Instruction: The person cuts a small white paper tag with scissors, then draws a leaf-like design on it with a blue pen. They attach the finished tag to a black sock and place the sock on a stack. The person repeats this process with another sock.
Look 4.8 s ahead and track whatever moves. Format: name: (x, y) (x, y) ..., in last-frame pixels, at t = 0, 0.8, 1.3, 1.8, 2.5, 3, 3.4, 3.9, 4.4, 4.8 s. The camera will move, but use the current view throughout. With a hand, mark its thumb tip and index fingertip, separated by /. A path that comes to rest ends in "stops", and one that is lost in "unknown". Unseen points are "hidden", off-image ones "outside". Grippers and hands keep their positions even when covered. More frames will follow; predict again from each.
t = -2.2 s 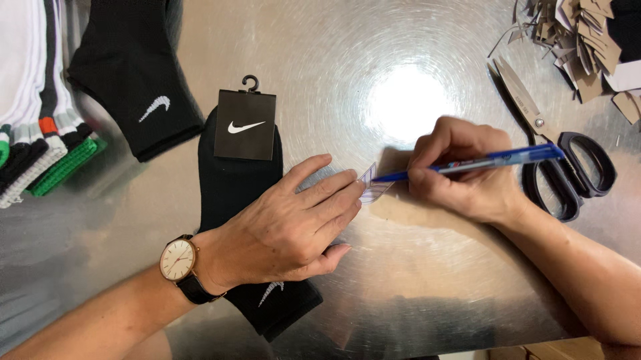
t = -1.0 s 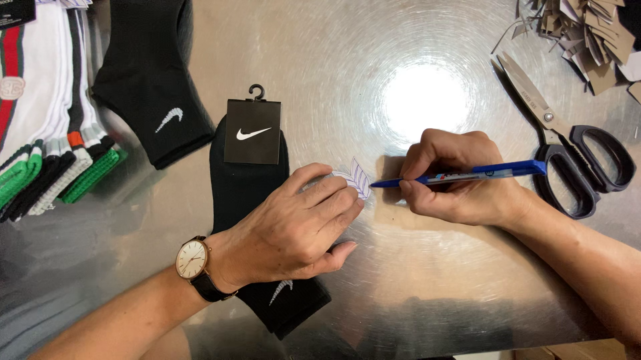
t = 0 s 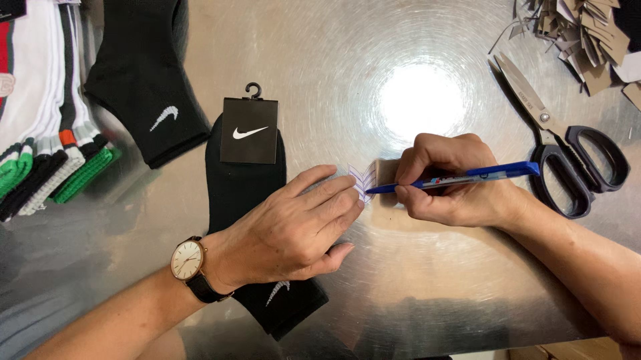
blue ballpoint pen: (453, 180) (454, 180) (458, 169) (460, 166) (457, 170) (466, 170) (442, 130) (440, 99) stops
white paper tag with leaf design: (364, 182) (363, 182) (364, 184) (365, 184) (363, 183) (362, 181) (364, 192) (359, 215) (336, 203) (316, 194)
left hand: (351, 250)/(359, 204) (351, 247)/(359, 204) (349, 249)/(363, 203) (350, 249)/(362, 202) (349, 249)/(362, 205) (348, 249)/(361, 205) (346, 259)/(351, 236) outside outside outside
right hand: (398, 195)/(416, 190) (398, 198)/(415, 192) (401, 181)/(417, 179) (404, 177)/(416, 174) (400, 181)/(415, 177) (408, 171)/(420, 168) (420, 138)/(430, 115) (372, 240)/(358, 222) outside/(366, 353) outside

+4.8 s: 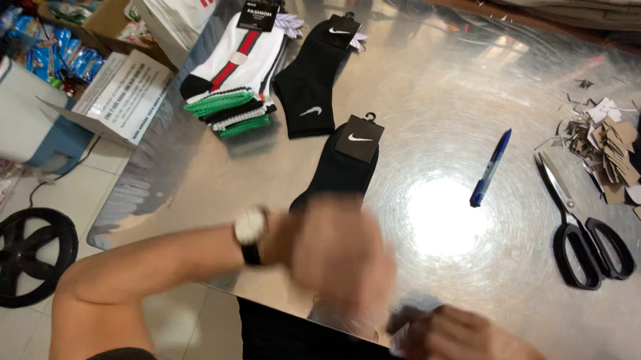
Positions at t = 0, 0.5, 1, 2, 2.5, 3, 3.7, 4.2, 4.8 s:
white paper tag with leaf design: (399, 165) (387, 150) (373, 141) (360, 138) (382, 20) (332, 20) (328, 24) (329, 27) (334, 26)
black Nike sock pair: (339, 180) (326, 205) (321, 197) (316, 198) (318, 59) (290, 50) (289, 60) stops
left hand: (376, 286)/(377, 267) (362, 156)/(357, 147) (357, 147)/(353, 138) (343, 157)/(334, 147) (305, 101)/(311, 82) (271, 76)/(262, 31) (279, 89)/(266, 56) stops
right hand: (416, 335)/(408, 330) (396, 162)/(389, 152) (377, 155)/(373, 145) (353, 137)/(363, 114) outside outside (326, 8)/(333, 6) outside outside

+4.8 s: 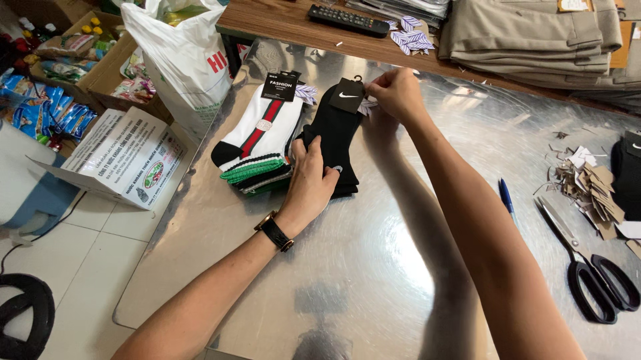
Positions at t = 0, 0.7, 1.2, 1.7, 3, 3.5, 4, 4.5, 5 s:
white paper tag with leaf design: (367, 105) (366, 106) (348, 118) stops
black Nike sock pair: (335, 137) (334, 139) (309, 153) stops
black Nike sock pair: (629, 178) (629, 178) (629, 178) (629, 178) outside outside (623, 221) (518, 249) (473, 234)
black Nike sock pair: hidden hidden hidden hidden hidden outside (633, 266) (582, 293) (554, 258)
left hand: (328, 170)/(315, 136) (328, 171)/(316, 139) (322, 193)/(318, 154) (389, 278)/(393, 233) (383, 277)/(382, 240) (385, 276)/(387, 238) (401, 274)/(406, 234) (522, 265)/(527, 234) (481, 251)/(467, 258)
right hand: (362, 81)/(370, 84) (369, 109)/(371, 97) (400, 194)/(398, 181) unknown

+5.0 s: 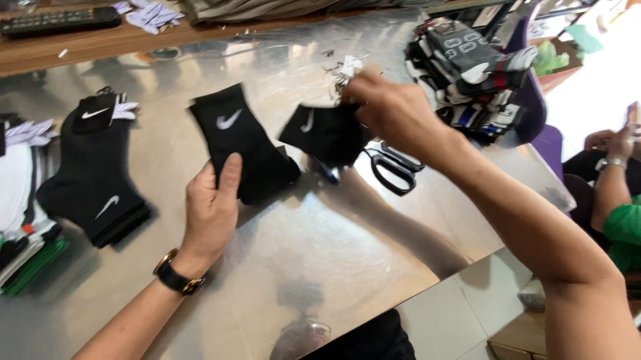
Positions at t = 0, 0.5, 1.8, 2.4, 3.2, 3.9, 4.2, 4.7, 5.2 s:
blue ballpoint pen: (327, 171) (327, 171) (327, 171) (327, 171) (327, 171) (327, 171) (340, 125) (336, 123) (341, 89)
black Nike sock pair: (245, 150) (245, 154) (237, 150) (240, 214) (235, 227) (226, 217) stops
black Nike sock pair: (330, 132) (525, 48) (540, 29) (504, 53) stops
small white and brown card piece: hidden hidden hidden hidden (404, 50) (353, 215) (358, 152) (300, 172) (308, 163)
left hand: (238, 160)/(248, 174) (238, 158)/(244, 178) (245, 151)/(248, 153) (291, 264)/(290, 209) (276, 185)/(253, 152) (323, 175)/(320, 164) (318, 180)/(317, 169) (295, 171)/(286, 148) (306, 167)/(299, 144)
right hand: (367, 112)/(353, 100) outside outside (393, 58)/(396, 50) (416, 47)/(418, 48) (368, 176)/(364, 190) (371, 151)/(365, 149) (334, 175)/(324, 152) (313, 161)/(300, 129)

